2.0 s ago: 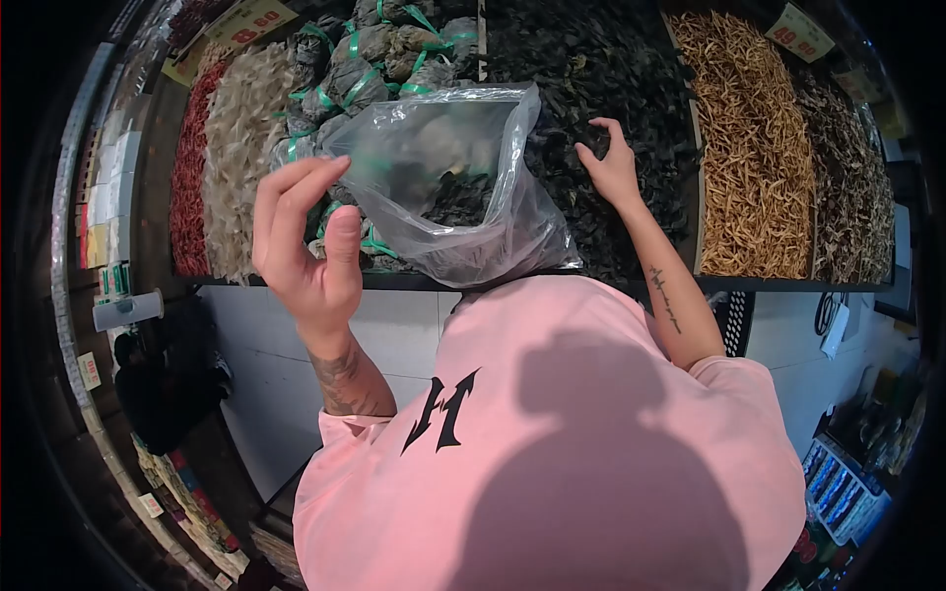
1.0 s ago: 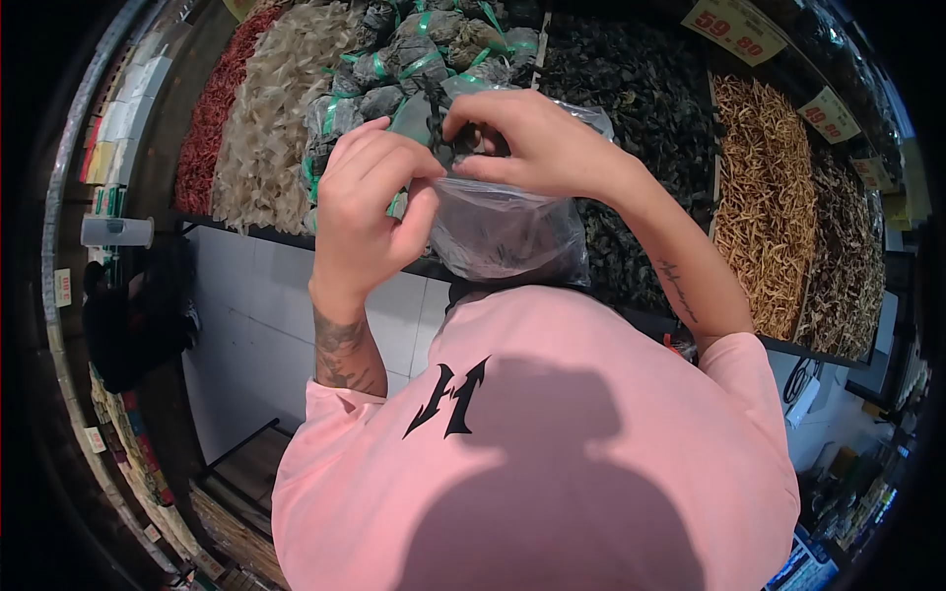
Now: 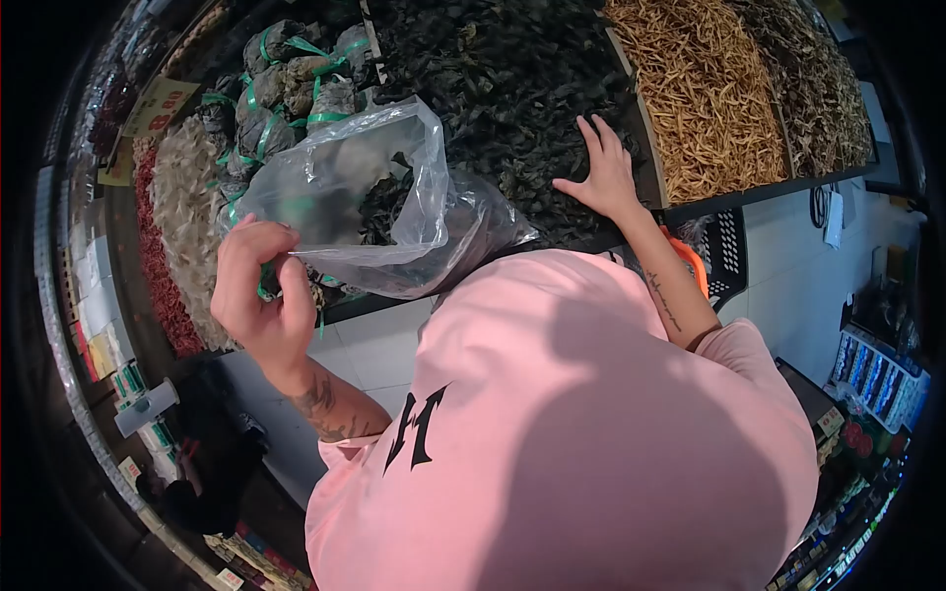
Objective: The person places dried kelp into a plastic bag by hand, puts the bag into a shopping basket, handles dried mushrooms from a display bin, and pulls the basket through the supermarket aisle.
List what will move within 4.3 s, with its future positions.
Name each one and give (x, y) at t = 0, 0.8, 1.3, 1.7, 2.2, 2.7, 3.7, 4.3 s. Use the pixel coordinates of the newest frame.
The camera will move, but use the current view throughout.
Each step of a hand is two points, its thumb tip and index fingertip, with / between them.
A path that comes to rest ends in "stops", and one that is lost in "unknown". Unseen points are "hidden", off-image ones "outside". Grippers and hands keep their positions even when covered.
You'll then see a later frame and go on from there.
clear plastic bag: (384, 204) (367, 213) (349, 234) (337, 267) (375, 213) (386, 203) stops
handful of dried kelp: hidden (595, 113) outside (339, 217) hidden hidden hidden hidden
handful of dried kelp: hidden hidden hidden hidden hidden hidden (580, 150) (615, 93)
left hand: (277, 261)/(285, 244) (278, 271)/(279, 258) (281, 280)/(282, 264) (272, 296)/(270, 282) (283, 274)/(283, 255) (287, 244)/(293, 226) (295, 248)/(301, 232) (291, 265)/(296, 247)
right hand: (562, 182)/(582, 118) (576, 118)/(584, 106) outside (339, 239)/(314, 207) (572, 153)/(573, 96) (587, 173)/(596, 114) (572, 167)/(576, 113) (597, 90)/(602, 82)

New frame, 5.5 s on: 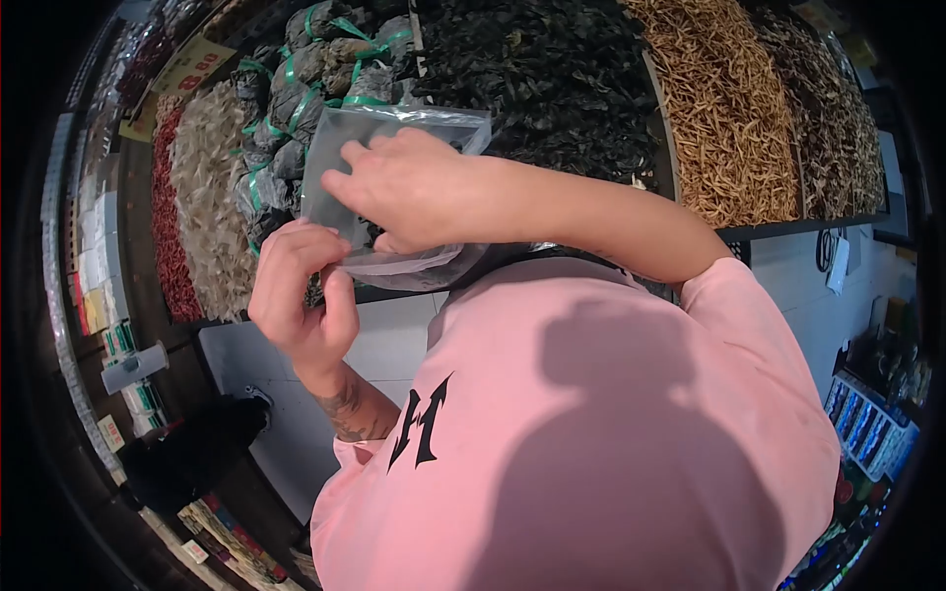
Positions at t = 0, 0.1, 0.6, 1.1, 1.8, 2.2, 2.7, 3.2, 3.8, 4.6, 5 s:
clear plastic bag: (414, 254) (411, 258) (441, 184) (454, 185) (454, 190) (451, 191) (452, 188) (407, 200) (378, 222) (325, 254) (347, 265)
large clump of dried kelp: hidden hidden hidden hidden (615, 207) (619, 205) (648, 141) (622, 112) (464, 61) (373, 208) hidden
left hand: (332, 270)/(335, 250) (330, 263)/(333, 242) (342, 216)/(351, 199) (348, 211)/(362, 189) (353, 225)/(363, 204) (346, 223)/(359, 201) (348, 227)/(359, 205) (328, 251)/(334, 231) (333, 263)/(338, 246) (314, 312)/(313, 304) (329, 308)/(327, 299)
right hand: (390, 231)/(354, 186) (366, 208)/(348, 168) (627, 217)/(645, 182) (607, 215)/(639, 181) (603, 227)/(627, 187) (613, 226)/(628, 186) (634, 152)/(656, 122) (640, 64)/(628, 47) outside (390, 206)/(410, 178) (388, 192)/(384, 173)

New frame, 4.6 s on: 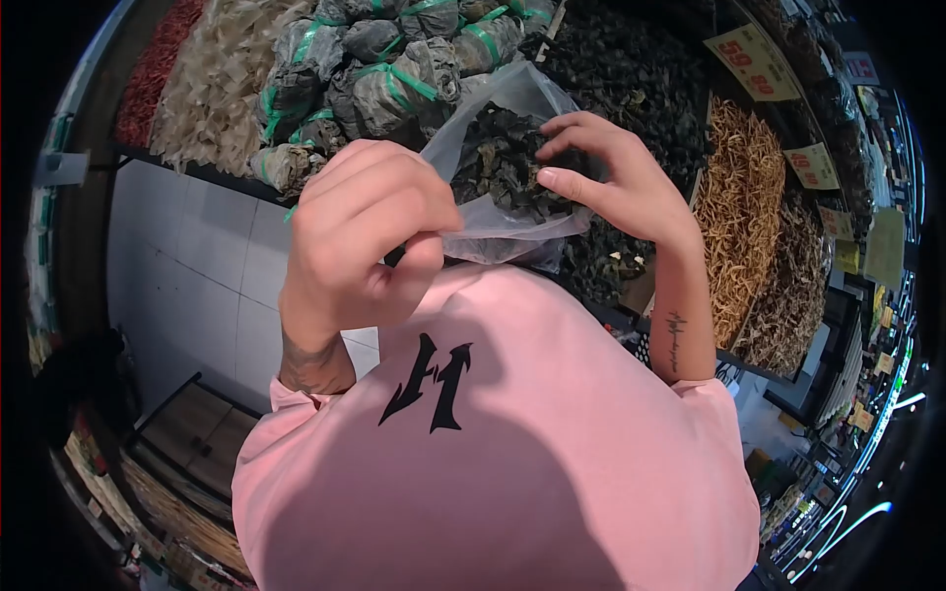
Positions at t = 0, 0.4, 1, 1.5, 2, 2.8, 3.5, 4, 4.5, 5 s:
clear plastic bag: (506, 174) (520, 204) (514, 177) (524, 167) (528, 168) (547, 167) (536, 169) (579, 147) stops
strip of dried kelp: hidden hidden hidden hidden hidden (606, 178) (568, 165) (615, 180) (642, 228) (670, 223)
left hand: (415, 225)/(440, 217) (436, 231)/(464, 224) (424, 222)/(442, 211) (447, 219)/(468, 205) (467, 218)/(485, 209) (481, 217)/(509, 208) (454, 222)/(480, 209) (573, 229)/(576, 151) (610, 242)/(628, 216) (630, 245)/(657, 200)
right hand: (544, 171)/(553, 156) (496, 145)/(501, 124) (550, 130)/(553, 114) (670, 164)/(681, 150) (556, 200)/(556, 184) (624, 209)/(617, 192) (569, 182)/(574, 158) (616, 205)/(633, 175) (636, 245)/(670, 220) (662, 239)/(694, 216)

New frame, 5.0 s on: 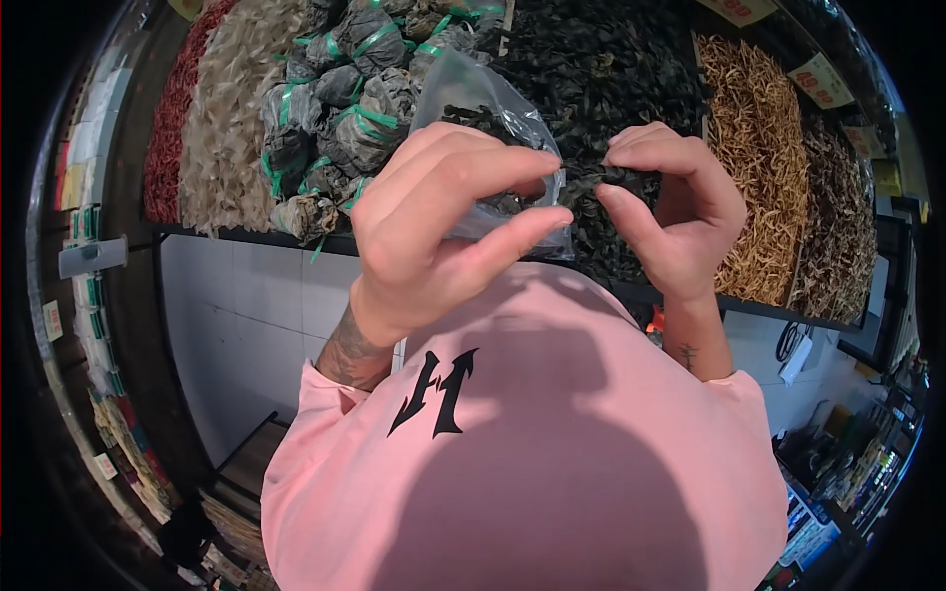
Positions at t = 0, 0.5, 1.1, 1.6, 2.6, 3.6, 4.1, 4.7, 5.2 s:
strip of dried kelp: hidden hidden hidden hidden hidden hidden hidden (653, 127) (606, 173)
left hand: (547, 217)/(534, 163) (558, 201)/(560, 153) (450, 153)/(440, 116) (447, 138)/(430, 91) (429, 157)/(421, 131) (461, 174)/(443, 139) (439, 212)/(423, 161) (433, 173)/(417, 166) (583, 137)/(585, 89)
right hand: (594, 200)/(615, 163) (597, 204)/(622, 173) (521, 215)/(521, 180) (606, 107)/(621, 78) (617, 114)/(621, 99) (658, 186)/(665, 173) (608, 105)/(630, 89) (644, 128)/(643, 137) (605, 188)/(612, 184)

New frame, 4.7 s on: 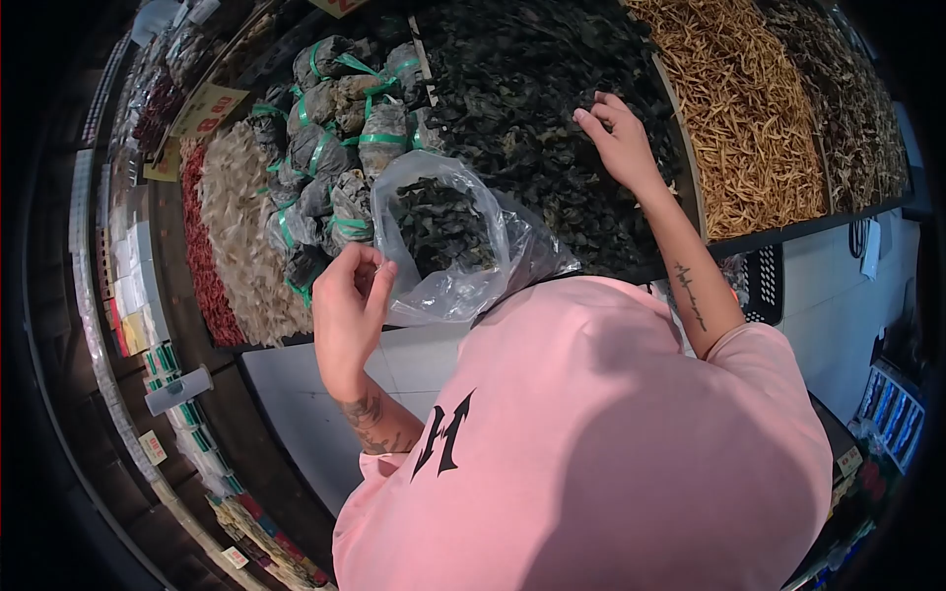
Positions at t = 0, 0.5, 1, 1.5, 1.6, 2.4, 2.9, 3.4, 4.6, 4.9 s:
clear plastic bag: (461, 239) (461, 239) (461, 239) (461, 239) (461, 239) (461, 239) (461, 239) (461, 239) (414, 282) (366, 373)
strip of dried kelp: (588, 106) (520, 208) (496, 218) (511, 224) (522, 223) (535, 239) (539, 252) (540, 250) hidden hidden
left hand: (390, 269)/(376, 268) (444, 217)/(420, 176) (441, 232)/(430, 220) (477, 247)/(458, 231) (481, 249)/(462, 238) (518, 249)/(508, 233) (512, 253)/(504, 252) (513, 254)/(505, 254) (334, 284)/(338, 313) (248, 348)/(270, 358)
right hand: (578, 114)/(587, 120) (524, 224)/(533, 214) (515, 242)/(515, 212) (540, 239)/(526, 205) (552, 236)/(536, 200) (536, 264)/(537, 236) (532, 265)/(532, 244) (533, 266)/(535, 251) (487, 223)/(514, 238) (540, 187)/(523, 213)

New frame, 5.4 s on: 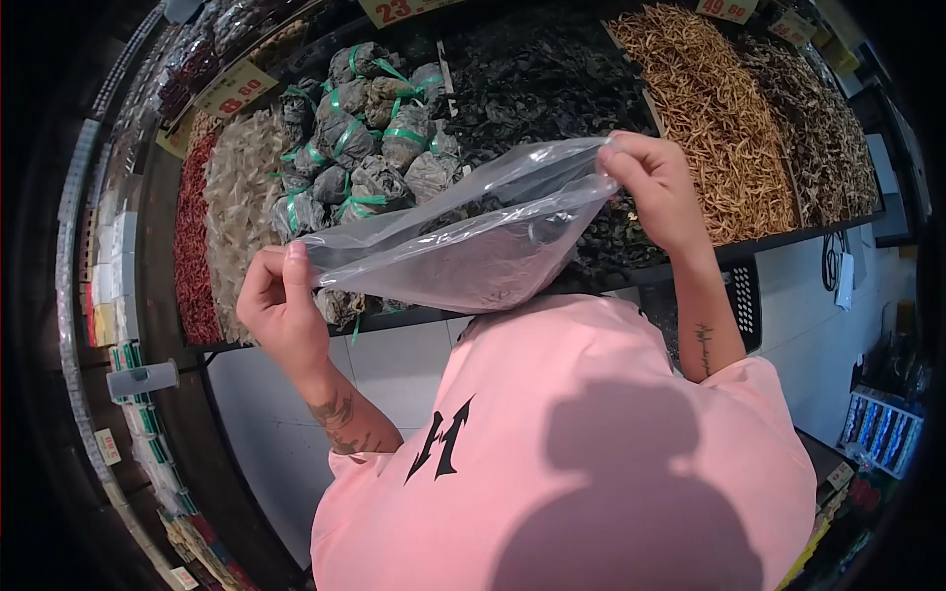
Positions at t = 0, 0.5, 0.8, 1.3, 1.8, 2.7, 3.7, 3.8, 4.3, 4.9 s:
clear plastic bag: (473, 236) (480, 237) (505, 258) (468, 261) (553, 405) (801, 429) (719, 201) (688, 152) (714, 124) (783, 168)
left hand: (297, 244)/(304, 278) (427, 235)/(359, 153) (477, 264)/(482, 232) (536, 345)/(541, 336) (600, 401)/(626, 366) (771, 323)/(764, 347) (618, 163)/(667, 174) (618, 178)/(628, 144) (648, 198)/(668, 212) (680, 157)/(699, 155)
right hand: (602, 157)/(605, 187) (584, 219)/(590, 226) (582, 226)/(583, 231) (438, 372)/(451, 273) (603, 333)/(586, 321) (837, 446)/(834, 412) (831, 162)/(782, 116) (793, 115)/(762, 90) (759, 109)/(731, 99) (818, 236)/(811, 217)

